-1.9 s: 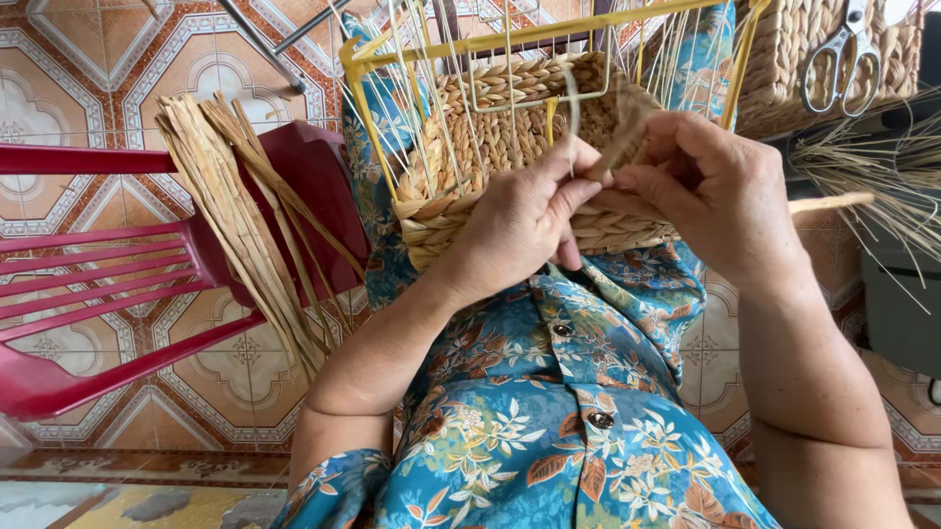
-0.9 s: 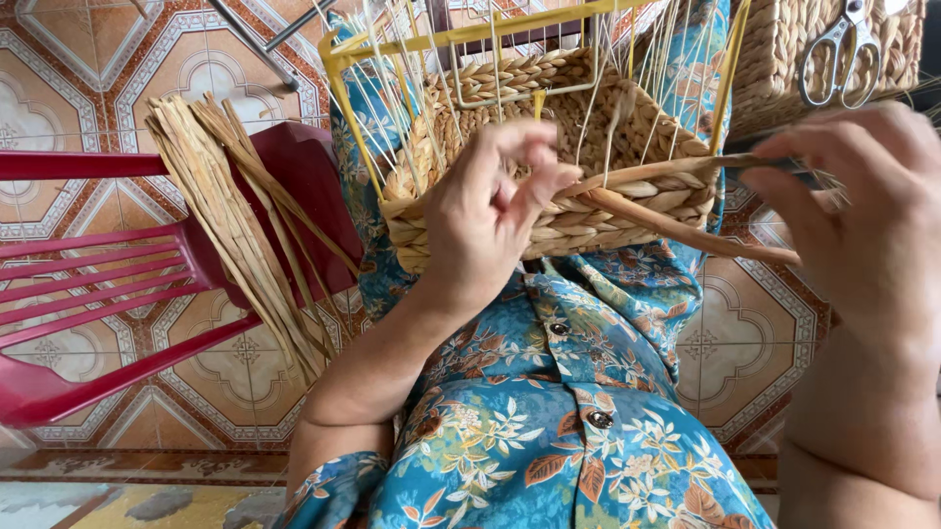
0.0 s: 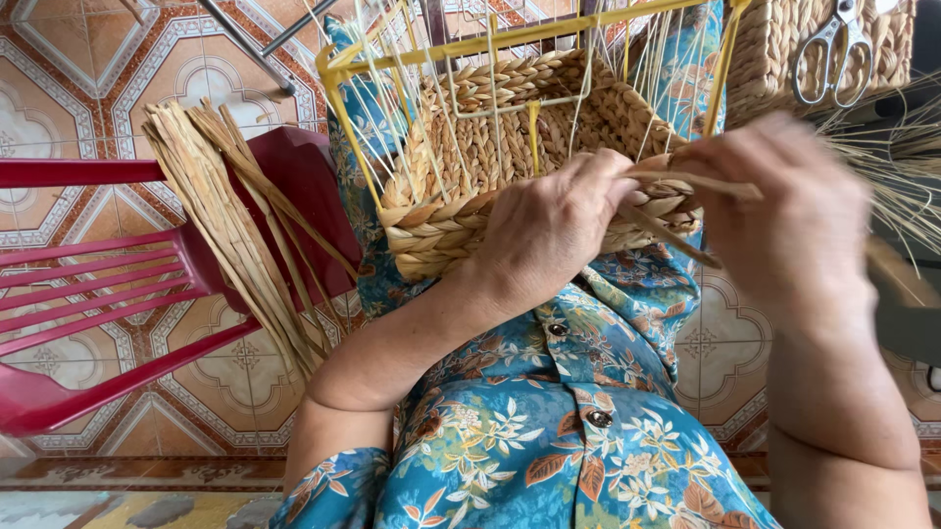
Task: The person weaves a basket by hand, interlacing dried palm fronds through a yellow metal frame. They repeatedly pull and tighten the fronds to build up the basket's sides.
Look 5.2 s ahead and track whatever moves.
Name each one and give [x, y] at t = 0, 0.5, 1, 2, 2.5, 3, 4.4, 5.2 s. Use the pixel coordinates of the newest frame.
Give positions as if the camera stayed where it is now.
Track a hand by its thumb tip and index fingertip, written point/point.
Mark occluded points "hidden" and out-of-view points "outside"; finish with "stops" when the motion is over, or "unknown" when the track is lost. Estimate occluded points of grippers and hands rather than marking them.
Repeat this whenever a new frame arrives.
woven basket on yellow metal frame: [537, 140] [541, 137] [538, 140] [539, 142] [532, 151] [537, 145] [532, 152] [522, 152]
long dried palm frond: [287, 209] [287, 209] [287, 209] [287, 209] [287, 209] [287, 209] [287, 209] [240, 201]
short dried palm frond: hidden hidden hidden hidden [696, 228] [673, 236] stops
left hand: [627, 179]/[622, 170] [616, 185]/[619, 171] [637, 181]/[640, 172] [656, 177]/[649, 166] [660, 177]/[656, 168] [598, 181]/[591, 132] [551, 270]/[533, 204] [255, 205]/[268, 200]
right hand: [686, 170]/[688, 166] [692, 148]/[688, 149] [735, 195]/[740, 153] [707, 172]/[703, 127] [693, 180]/[727, 153] [708, 174]/[718, 174] [750, 182]/[749, 188] [835, 203]/[812, 205]

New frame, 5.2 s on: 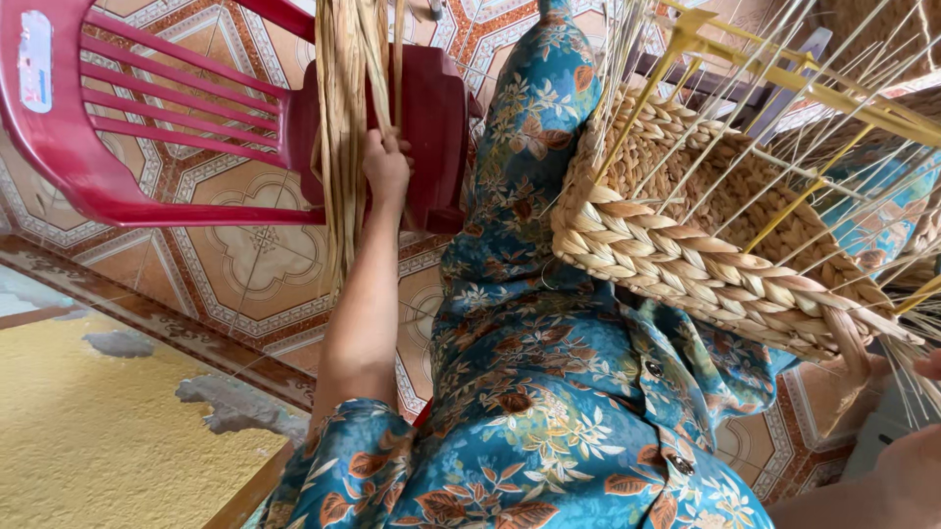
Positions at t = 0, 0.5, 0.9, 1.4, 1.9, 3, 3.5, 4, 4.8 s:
woven basket on yellow metal frame: [728, 198] [728, 198] [728, 198] [728, 198] [728, 198] [728, 198] [718, 222] stops
long dried palm frond: [379, 103] [676, 334] [607, 264] [657, 389] [702, 365] [881, 477] [833, 333] outside [897, 379]
short dried palm frond: [850, 345] [850, 345] [850, 345] [850, 345] [850, 345] [850, 345] [850, 345] [850, 345] [802, 371]
left hand: [392, 114]/[401, 115] [467, 317]/[487, 336] [567, 292]/[580, 272] [662, 431]/[634, 399] [636, 381]/[637, 362] [700, 417]/[732, 383] [808, 324]/[824, 311] [778, 337]/[800, 337] [814, 318]/[820, 303]
right hand: outside/[913, 383] [793, 371]/[803, 356] [645, 369]/[639, 356] [667, 386]/[673, 384] [737, 393]/[743, 373] outside [917, 459]/[931, 452] [830, 341]/[844, 321] [794, 399]/[826, 390]

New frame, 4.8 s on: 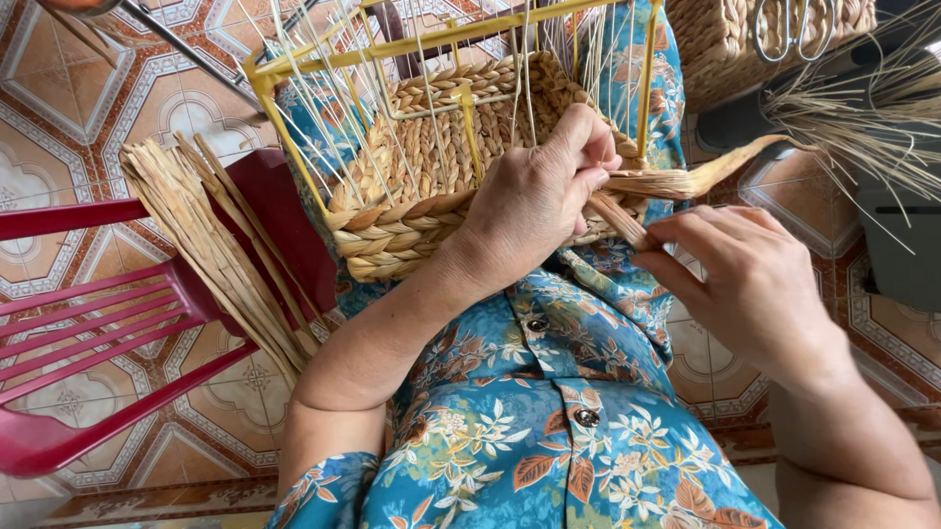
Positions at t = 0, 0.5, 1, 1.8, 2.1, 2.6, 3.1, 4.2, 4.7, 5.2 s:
long dried palm frond: [703, 178] [655, 190] [672, 197] [677, 209] [685, 208] [646, 186] [849, 61] [613, 80] [612, 102] [458, 159]
short dried palm frond: [625, 225] [647, 88] [547, 57] [637, 51] [798, 142] [498, 142] [498, 197] [481, 183] [572, 317] [553, 320]
left hand: [609, 171]/[599, 155] [625, 193]/[613, 184] [630, 163]/[611, 157] [615, 146]/[609, 142] [618, 156]/[612, 108] [644, 162]/[640, 150] [630, 160]/[636, 148] [608, 115]/[593, 101] [612, 182]/[593, 132] [472, 265]/[469, 280]
right hand: [641, 252]/[662, 227] [642, 138]/[643, 125] [654, 112]/[636, 81] [680, 139]/[675, 131] [788, 118]/[760, 132] [645, 191]/[644, 163] [647, 148]/[654, 135] [621, 171]/[626, 126] [633, 165]/[664, 142] [633, 176]/[643, 138]

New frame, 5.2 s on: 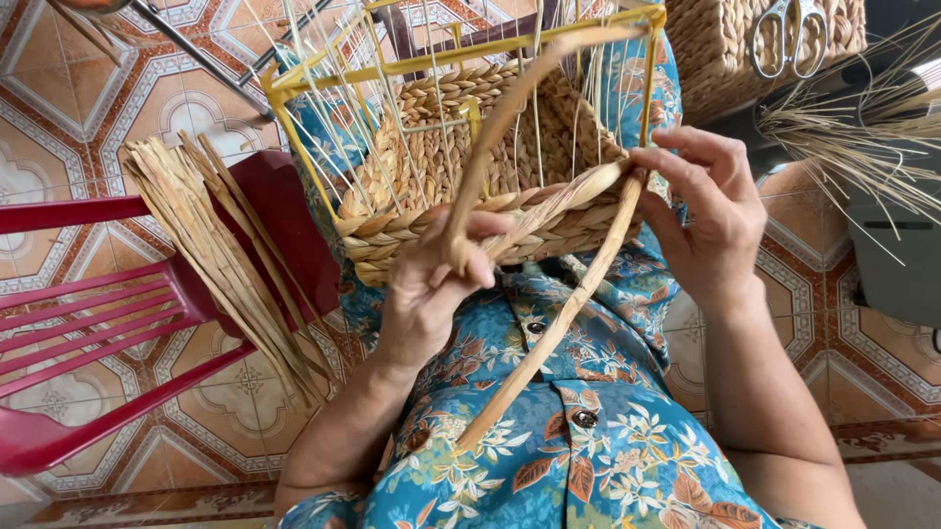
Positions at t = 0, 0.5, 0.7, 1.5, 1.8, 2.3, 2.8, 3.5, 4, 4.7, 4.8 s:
long dried palm frond: [473, 169] [509, 357] [422, 361] [483, 360] [378, 420] [385, 337] [460, 319] [393, 229] [526, 179] [321, 281] [293, 282]
short dried palm frond: [559, 323] [480, 81] [494, 69] [564, 187] [478, 205] [433, 200] [391, 195] [479, 206] [542, 214] [458, 216] [446, 216]
left hand: [482, 269]/[480, 283] [524, 321]/[538, 311] [582, 201]/[591, 189] [555, 193]/[543, 171] [567, 226]/[581, 171] [549, 210]/[555, 197] [549, 168]/[574, 143] [569, 216]/[570, 169] [515, 202]/[498, 178] [517, 210]/[518, 190] [523, 187]/[514, 173]
right hand: [634, 189]/[645, 154] [617, 149]/[631, 134] [625, 145]/[636, 143] [621, 148]/[631, 154] [647, 145]/[651, 125] [593, 177]/[593, 160] [619, 167]/[607, 157] [593, 148]/[589, 147] [598, 153]/[614, 152] [575, 202]/[569, 167] [561, 192]/[556, 167]

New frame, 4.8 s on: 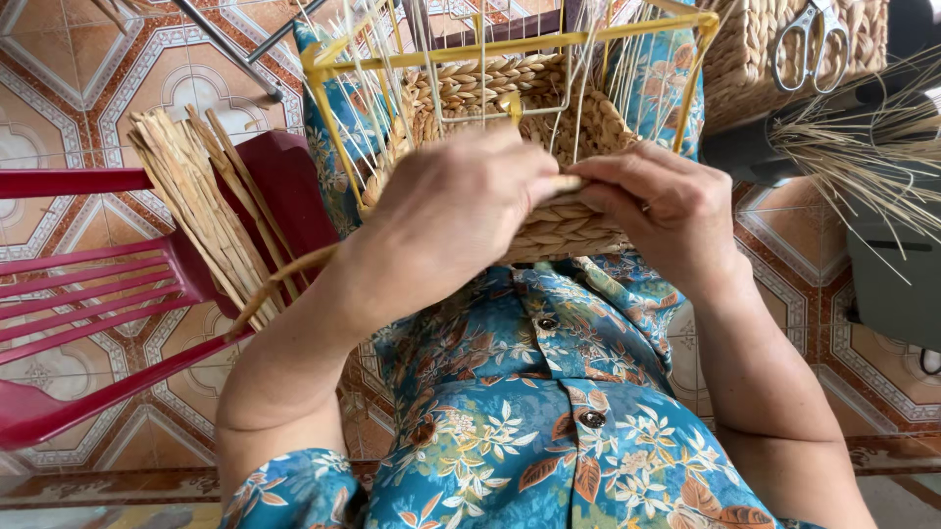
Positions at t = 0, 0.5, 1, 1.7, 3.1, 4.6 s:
long dried palm frond: [312, 260] [354, 253] [536, 224] [336, 266] [604, 59] [519, 193]
short dried palm frond: [466, 206] [407, 203] [463, 182] hidden hidden [542, 99]
left hand: [553, 178]/[544, 163] [570, 165]/[557, 166] [532, 205]/[518, 169] [512, 205]/[519, 175] [566, 163]/[552, 163] [509, 216]/[506, 195]
right hand: [586, 188]/[584, 162] [607, 159]/[615, 153] [582, 175]/[579, 171] [578, 201]/[573, 157] [588, 154]/[589, 148] [556, 165]/[570, 144]

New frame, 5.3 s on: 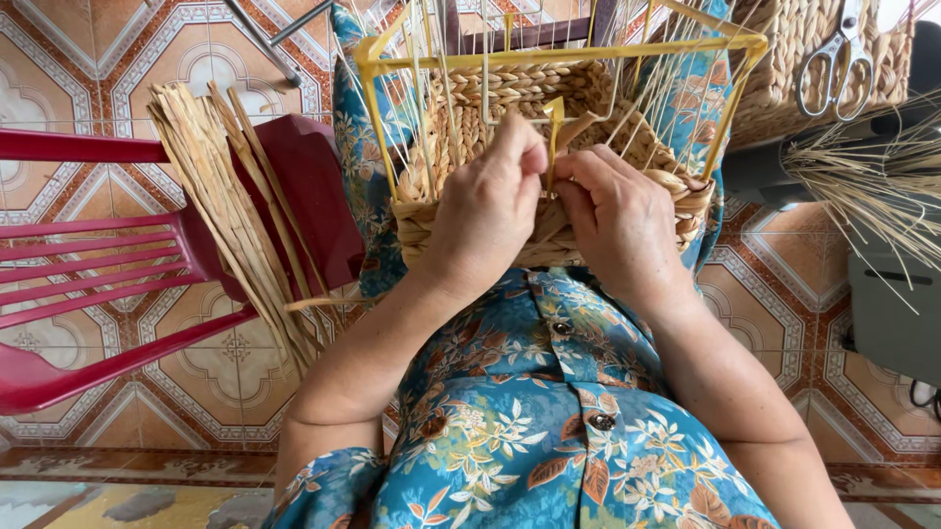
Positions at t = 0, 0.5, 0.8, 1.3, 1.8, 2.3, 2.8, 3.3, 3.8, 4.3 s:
woven basket on yellow metal frame: [554, 144] [558, 148] [565, 149] [564, 140] [535, 134] [544, 127] [536, 157] [536, 157] [535, 154] [543, 153]
long dried palm frond: [331, 303] [487, 256] [487, 256] [551, 221] [409, 280] [409, 280] [409, 280] [409, 280] [481, 271] [462, 323]
thin dried palm frond: [279, 184] [279, 184] [279, 184] [279, 184] [279, 184] [265, 182] [215, 174] [496, 313] [314, 287] [322, 293]
short dried palm frond: [576, 129] [494, 198] [483, 188] [483, 188] [483, 188] [483, 188] [483, 188] [483, 188] hidden hidden
left hand: [530, 164]/[529, 159] [420, 202]/[406, 178] [521, 281]/[510, 220] [521, 262]/[515, 196] [391, 286]/[404, 262] [291, 202]/[264, 197] [227, 242]/[249, 225] [468, 357]/[479, 296] [513, 230]/[518, 198] [527, 188]/[512, 182]
right hand: [565, 185]/[569, 171] [720, 172]/[723, 169] [695, 211]/[692, 211] [603, 188]/[604, 162] [644, 189]/[643, 177] [660, 208]/[658, 208] [658, 255]/[669, 199] [549, 323]/[556, 315] [561, 188]/[570, 173] [564, 183]/[571, 175]

